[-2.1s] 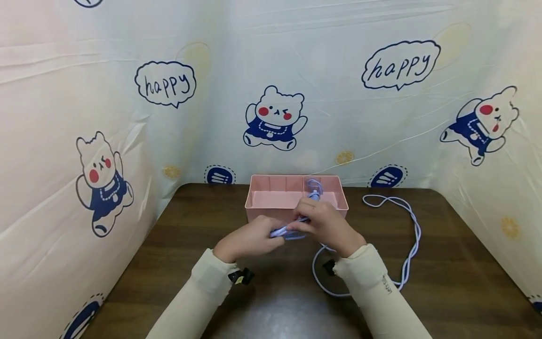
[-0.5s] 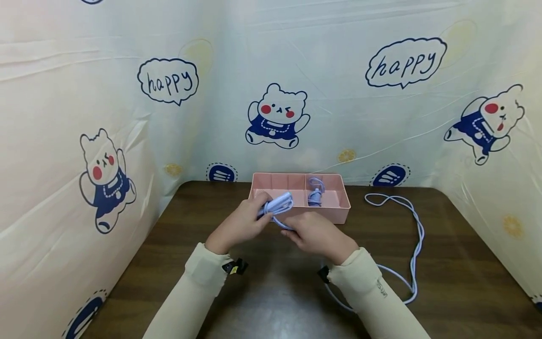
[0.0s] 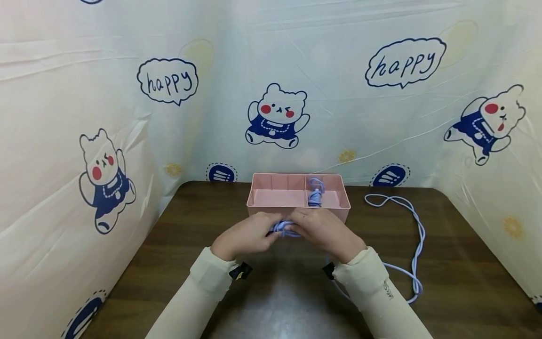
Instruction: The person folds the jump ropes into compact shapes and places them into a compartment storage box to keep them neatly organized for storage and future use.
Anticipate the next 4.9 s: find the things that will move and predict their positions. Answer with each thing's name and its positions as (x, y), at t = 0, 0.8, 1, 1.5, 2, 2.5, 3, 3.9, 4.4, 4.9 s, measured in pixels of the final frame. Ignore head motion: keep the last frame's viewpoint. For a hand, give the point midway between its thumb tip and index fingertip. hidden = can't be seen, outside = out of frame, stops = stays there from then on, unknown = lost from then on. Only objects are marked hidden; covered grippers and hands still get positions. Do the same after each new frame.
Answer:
light blue jump rope: (284, 228) (285, 232) (286, 229) (279, 202) (280, 208) (284, 203) (275, 194) (280, 209) (293, 222) (294, 221)
left hand: (277, 233) (284, 229) (281, 223) (272, 204) (267, 213) (267, 210) (260, 203) (265, 215) (280, 222) (279, 225)
right hand: (280, 228) (280, 217) (281, 216) (273, 217) (279, 224) (277, 224) (279, 227) (284, 209) (284, 193) (286, 197)

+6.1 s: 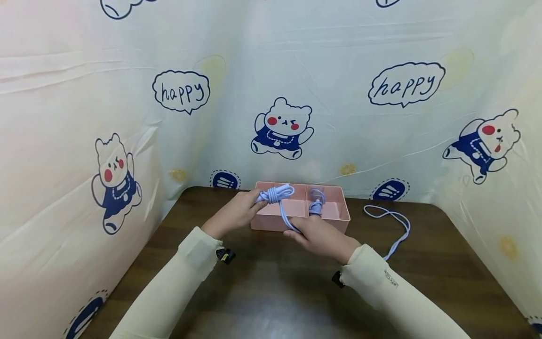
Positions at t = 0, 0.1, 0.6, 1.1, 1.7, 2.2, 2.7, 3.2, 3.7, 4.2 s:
light blue jump rope: (274, 195) (274, 196) (282, 211) (289, 224) (296, 229) (289, 215) (280, 204) (272, 195) (271, 199) (281, 216)
left hand: (260, 202) (259, 204) (267, 216) (274, 228) (283, 229) (273, 222) (264, 212) (255, 203) (254, 208) (266, 223)
right hand: (282, 237) (283, 238) (289, 221) (295, 206) (295, 204) (296, 205) (286, 214) (278, 234) (282, 231) (286, 210)

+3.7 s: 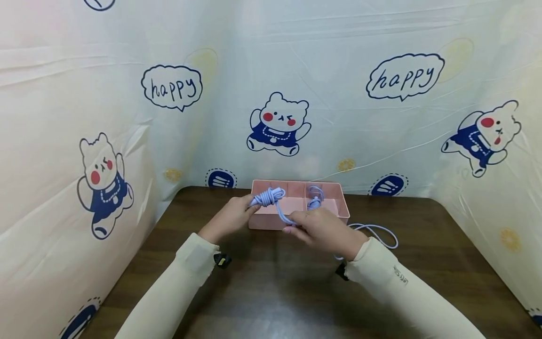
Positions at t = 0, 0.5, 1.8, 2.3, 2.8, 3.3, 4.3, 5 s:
light blue jump rope: (268, 198) (280, 216) (287, 218) (277, 199) (275, 197) (273, 196) (288, 228) (295, 236)
left hand: (252, 208) (264, 223) (271, 226) (261, 208) (260, 205) (258, 205) (275, 228) (276, 240)
right hand: (282, 231) (285, 210) (294, 195) (287, 212) (285, 226) (277, 240) (280, 218) (284, 210)

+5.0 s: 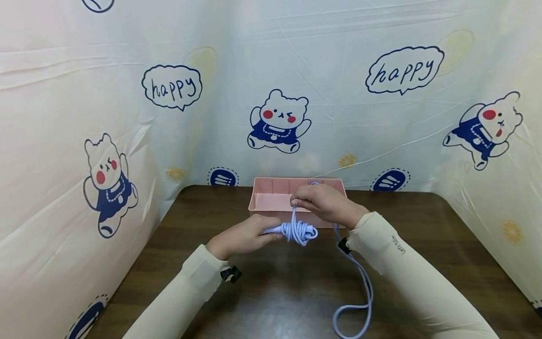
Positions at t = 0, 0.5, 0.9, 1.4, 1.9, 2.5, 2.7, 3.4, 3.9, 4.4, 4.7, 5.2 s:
light blue jump rope: (296, 232) (294, 209) (285, 195) (279, 189) (272, 191) (284, 221) (287, 224) (294, 230) (289, 210) (285, 197) (281, 195) (265, 187)
left hand: (276, 236) (276, 219) (267, 204) (261, 198) (256, 200) (268, 224) (273, 223) (277, 228) (269, 215) (265, 205) (260, 200) (248, 191)
right hand: (284, 207) (287, 205) (279, 209) (278, 215) (282, 223) (282, 217) (281, 216) (279, 214) (276, 210) (268, 215) (270, 223) (274, 227)

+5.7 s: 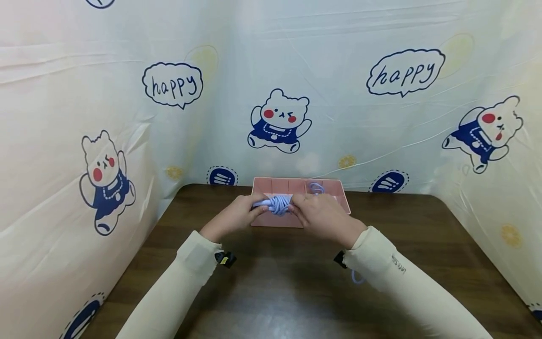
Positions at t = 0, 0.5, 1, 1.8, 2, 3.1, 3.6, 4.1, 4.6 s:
light blue jump rope: (279, 204) (289, 230) (292, 241) (291, 202) (286, 196) (276, 197) (292, 215) (295, 230) (294, 235)
left hand: (262, 207) (275, 225) (273, 241) (269, 211) (263, 204) (255, 202) (271, 217) (275, 227) (271, 231)
right hand: (284, 210) (280, 213) (280, 214) (272, 213) (264, 215) (269, 224) (292, 203) (292, 201) (287, 211)

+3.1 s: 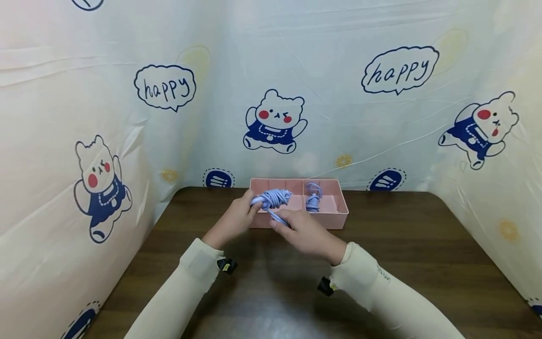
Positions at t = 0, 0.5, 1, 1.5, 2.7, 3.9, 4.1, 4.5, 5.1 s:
light blue jump rope: (273, 199) (289, 216) (292, 232) (291, 237) (277, 194) (289, 226) (291, 228) (295, 233) (293, 222)
left hand: (252, 204) (268, 219) (272, 229) (268, 234) (256, 200) (269, 227) (271, 229) (274, 231) (274, 224)
right hand: (266, 226) (289, 204) (289, 202) (284, 212) (273, 224) (286, 210) (288, 207) (284, 217) (288, 209)

